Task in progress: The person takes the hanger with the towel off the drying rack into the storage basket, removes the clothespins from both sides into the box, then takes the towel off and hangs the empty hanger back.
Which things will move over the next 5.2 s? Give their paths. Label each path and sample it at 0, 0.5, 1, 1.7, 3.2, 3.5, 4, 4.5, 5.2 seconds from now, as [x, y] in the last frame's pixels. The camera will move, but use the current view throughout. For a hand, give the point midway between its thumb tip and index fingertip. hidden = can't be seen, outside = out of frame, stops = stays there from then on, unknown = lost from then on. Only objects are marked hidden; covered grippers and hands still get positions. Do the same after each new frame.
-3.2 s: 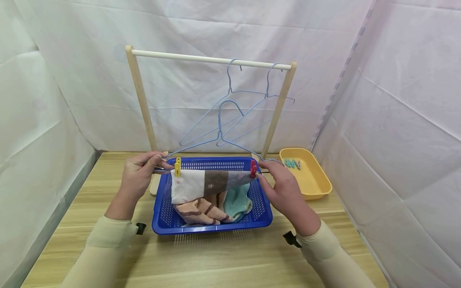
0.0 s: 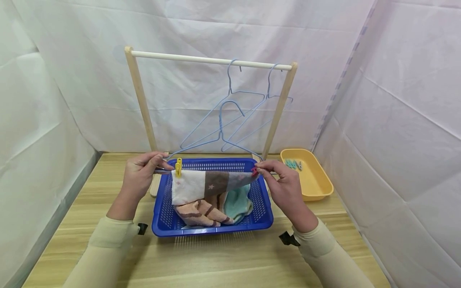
red clothespin: [255, 170] [256, 170] [261, 168] [275, 158] [299, 155] [298, 156] [296, 163] [296, 168] [295, 172]
right hand: [257, 169] [260, 168] [264, 166] [276, 157] [298, 155] [297, 158] [300, 167] [301, 173] [301, 178]

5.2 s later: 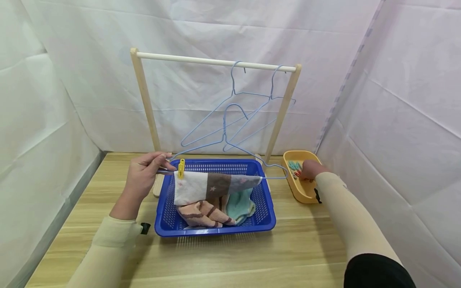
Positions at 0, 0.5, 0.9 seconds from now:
right hand: [304, 180] [304, 180] [300, 162]

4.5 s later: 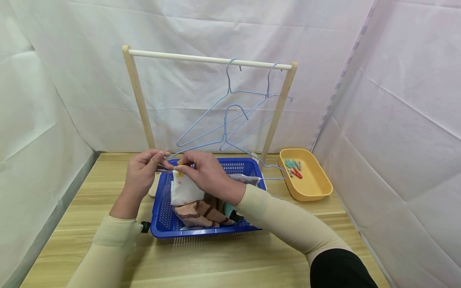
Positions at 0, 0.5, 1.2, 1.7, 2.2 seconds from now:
white, brown and grey towel: [196, 194] [196, 193] [199, 191] [201, 191] [207, 191]
yellow clothespin: [180, 169] [180, 168] [185, 160] [189, 161] [195, 161]
right hand: [176, 170] [176, 168] [181, 162] [184, 165] [189, 164]

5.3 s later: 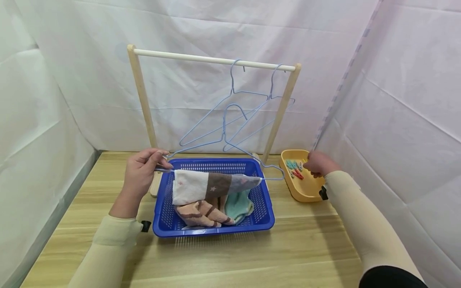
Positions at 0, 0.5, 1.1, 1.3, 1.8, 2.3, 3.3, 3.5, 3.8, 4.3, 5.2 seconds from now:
yellow clothespin: [306, 161] hidden hidden hidden hidden hidden [305, 175] stops
right hand: [308, 166] [308, 174] [304, 175] [306, 176] [308, 178] [310, 179] [298, 153] [285, 150] [253, 164] [219, 175] [212, 176]

